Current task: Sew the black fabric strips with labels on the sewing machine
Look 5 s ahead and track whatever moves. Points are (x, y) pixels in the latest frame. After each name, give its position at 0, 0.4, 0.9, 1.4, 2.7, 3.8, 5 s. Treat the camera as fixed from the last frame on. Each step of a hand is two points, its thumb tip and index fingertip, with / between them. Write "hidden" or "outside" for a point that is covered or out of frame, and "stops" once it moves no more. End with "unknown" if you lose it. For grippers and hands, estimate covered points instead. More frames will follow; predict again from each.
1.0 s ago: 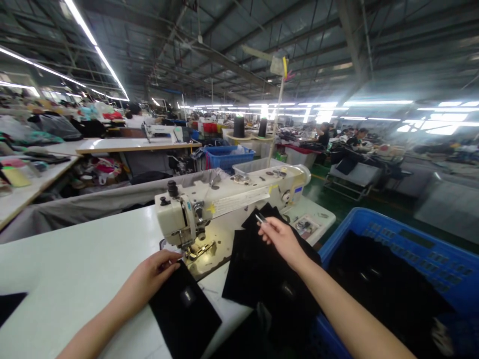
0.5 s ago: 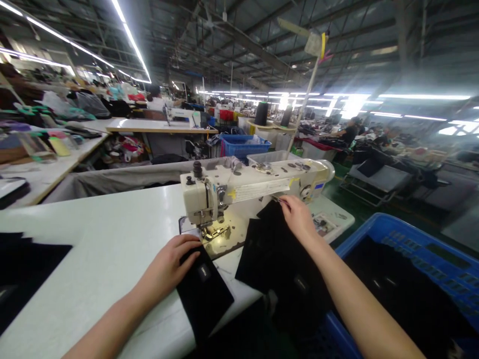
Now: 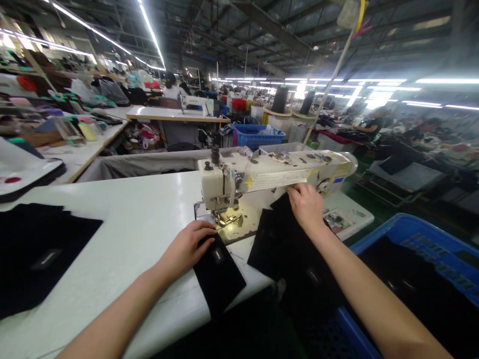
black fabric strip with label: (219, 274) (219, 273) (217, 275) (215, 276) (212, 272) (212, 272) (210, 257)
left hand: (213, 238)/(218, 236) (212, 237)/(219, 235) (217, 255)/(223, 236) (217, 255)/(223, 236) (215, 254)/(221, 232) (213, 253)/(220, 232) (211, 306)/(229, 290)
right hand: (291, 192)/(287, 191) (284, 204)/(285, 197) (228, 256)/(228, 255) (254, 330)/(277, 323) (234, 293)/(231, 289) (233, 294)/(229, 285) (234, 299)/(229, 288)

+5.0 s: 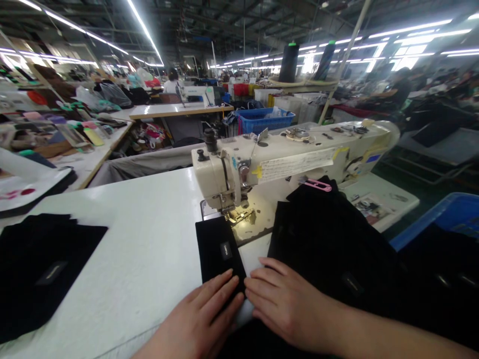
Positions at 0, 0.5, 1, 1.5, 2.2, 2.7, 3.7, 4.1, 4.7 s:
black fabric strip with label: (221, 261) (218, 247) (215, 232) (212, 217) (202, 199) (200, 199) (195, 199) (189, 234) (195, 246)
left hand: (227, 321)/(246, 299) (228, 304)/(241, 280) (224, 276)/(235, 258) (220, 254)/(231, 241) (217, 232)/(225, 225) (217, 231)/(226, 222) (216, 230)/(224, 215) (211, 274)/(217, 250) (184, 231)/(174, 238)
right hand: (252, 313)/(245, 299) (245, 293)/(241, 282) (238, 269)/(236, 260) (235, 249)/(235, 243) (228, 256)/(228, 237) (226, 291)/(228, 270) (227, 289)/(223, 267) stops

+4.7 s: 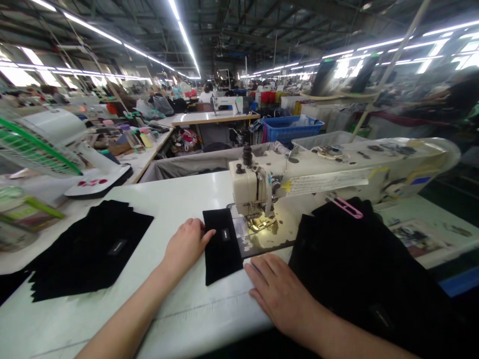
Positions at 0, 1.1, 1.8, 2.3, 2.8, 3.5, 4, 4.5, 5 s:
black fabric strip with label: (222, 244) (217, 274) (107, 253) (107, 255) (112, 249) (100, 258) (100, 258) (100, 258) (114, 248)
left hand: (213, 229)/(204, 234) (206, 251)/(197, 255) (109, 239)/(110, 227) (99, 244)/(103, 227) (108, 247)/(122, 230) (170, 296)/(175, 262) (185, 310)/(183, 272) outside/(176, 319) (97, 244)/(99, 227)
right hand: (248, 292)/(244, 266) (234, 290)/(239, 291) (242, 286)/(242, 287) (241, 291)/(243, 289) (238, 293)/(242, 291) (239, 290)/(241, 290) (238, 293)/(245, 303) (234, 312)/(229, 296) (235, 307)/(229, 292)

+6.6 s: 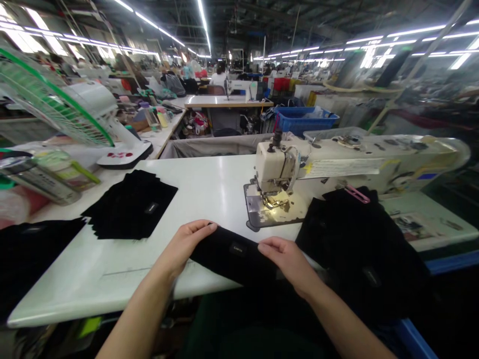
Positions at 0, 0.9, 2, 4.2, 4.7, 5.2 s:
black fabric strip with label: (234, 257) (231, 253) outside hidden hidden hidden
left hand: (219, 226)/(220, 234) (214, 222)/(214, 232) outside unknown
right hand: (256, 245)/(255, 251) (268, 230)/(257, 239) (240, 262)/(245, 257) (239, 247)/(238, 249) (232, 256)/(231, 257) (276, 268)/(265, 268)

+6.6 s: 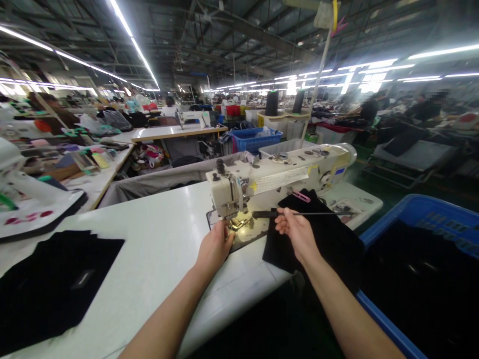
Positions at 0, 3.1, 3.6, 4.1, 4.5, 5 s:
long black screwdriver: (292, 213) hidden (266, 203) (269, 216) (293, 245) (287, 230)

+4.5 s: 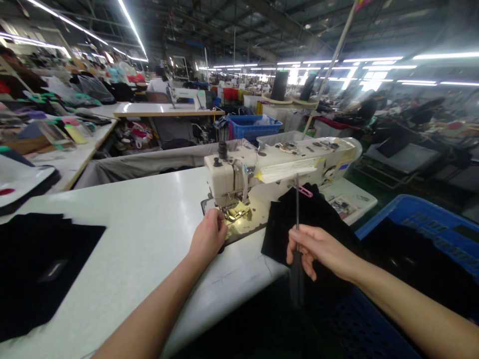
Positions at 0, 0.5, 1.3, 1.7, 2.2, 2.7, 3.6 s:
long black screwdriver: (297, 241) (289, 224) (300, 210) (295, 213) (289, 203) (309, 197) (290, 214)
left hand: (222, 222)/(222, 223) (227, 223)/(232, 216) (227, 222)/(231, 214) (224, 221)/(227, 218) (226, 219)/(228, 221) (225, 217)/(226, 222) (228, 223)/(231, 218)
right hand: (287, 230)/(292, 248) (266, 216)/(259, 215) (271, 204)/(261, 204) (266, 206)/(258, 208) (265, 199)/(261, 203) (280, 194)/(278, 193) (262, 201)/(259, 204)

